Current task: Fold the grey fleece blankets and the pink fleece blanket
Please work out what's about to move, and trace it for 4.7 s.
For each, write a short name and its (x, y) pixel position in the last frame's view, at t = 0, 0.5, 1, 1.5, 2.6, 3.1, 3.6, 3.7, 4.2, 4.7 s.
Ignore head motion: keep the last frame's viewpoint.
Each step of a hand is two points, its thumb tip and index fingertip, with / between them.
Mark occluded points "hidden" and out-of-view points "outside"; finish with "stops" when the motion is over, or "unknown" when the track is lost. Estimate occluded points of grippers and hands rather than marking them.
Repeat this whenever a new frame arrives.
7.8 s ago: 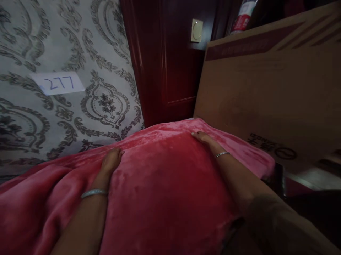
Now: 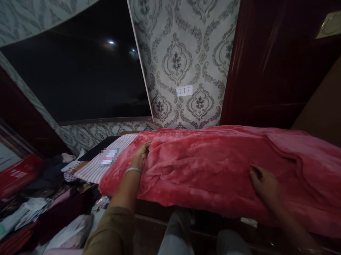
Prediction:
pink fleece blanket: (218, 166) (221, 165) (228, 167) (225, 168) (200, 164) (207, 158) (232, 173) (234, 173) stops
left hand: (152, 140)/(151, 139) (151, 116)/(150, 111) (165, 141)/(166, 142) (161, 123)/(158, 121) (164, 190)/(168, 181) (151, 183)/(156, 175) (164, 183)/(169, 176) (166, 189)/(172, 178) (167, 195)/(175, 187) (168, 192)/(174, 186)
right hand: (251, 172)/(249, 166) (248, 169)/(245, 165) (247, 170)/(244, 168) (247, 171)/(244, 169) (201, 136)/(198, 136) (208, 120)/(215, 122) (271, 180)/(268, 178) (278, 182)/(273, 174) (181, 177)/(174, 174) (195, 179)/(191, 176)

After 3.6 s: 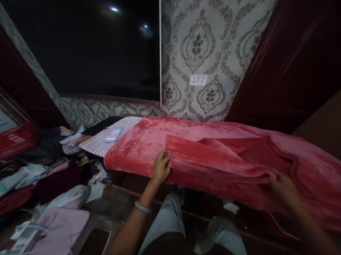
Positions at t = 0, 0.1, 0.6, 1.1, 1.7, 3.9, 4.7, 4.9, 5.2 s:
pink fleece blanket: (234, 161) (236, 161) (236, 162) (239, 162) (239, 161) (235, 160) (253, 153) (256, 153) (213, 150)
left hand: (167, 164)/(173, 158) (169, 169)/(175, 160) (170, 174)/(177, 168) (170, 171)/(177, 167) (165, 160)/(173, 155) (151, 161)/(150, 157) (197, 171)/(193, 149) (196, 152)/(196, 147) (164, 110)/(159, 111)
right hand: (268, 172)/(265, 170) (274, 174)/(271, 167) (185, 160)/(178, 156) (200, 162)/(195, 159) (231, 169)/(226, 158) (300, 189)/(297, 180) (220, 156)/(212, 151) (215, 152)/(210, 140) (248, 150)/(242, 144)

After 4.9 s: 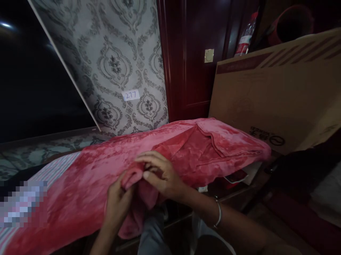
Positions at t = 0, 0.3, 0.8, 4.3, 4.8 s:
pink fleece blanket: (178, 154) (156, 163) (155, 153) (160, 158) (159, 158)
left hand: (135, 179)/(137, 171) (82, 149)/(78, 152) (63, 108)/(61, 109) unknown
right hand: (146, 172)/(138, 164) (185, 147)/(180, 143) (189, 133)/(187, 122) (177, 124)/(176, 123) (172, 135)/(171, 133)

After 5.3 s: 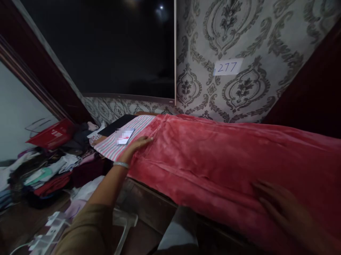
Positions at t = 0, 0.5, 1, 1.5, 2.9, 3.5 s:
pink fleece blanket: (234, 163) (251, 167) (251, 172) (252, 172) (248, 173) (245, 171)
right hand: (259, 199)/(248, 183) (258, 191)/(247, 180) (257, 197)/(244, 191) (261, 198)/(244, 182) (256, 214)/(244, 200) (179, 178)/(175, 179)

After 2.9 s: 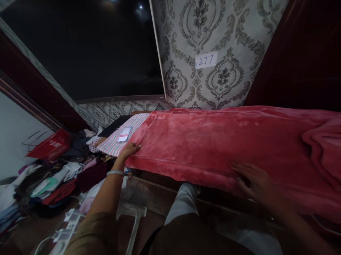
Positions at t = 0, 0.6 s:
right hand: (236, 175)/(228, 167) (175, 160)/(172, 162)

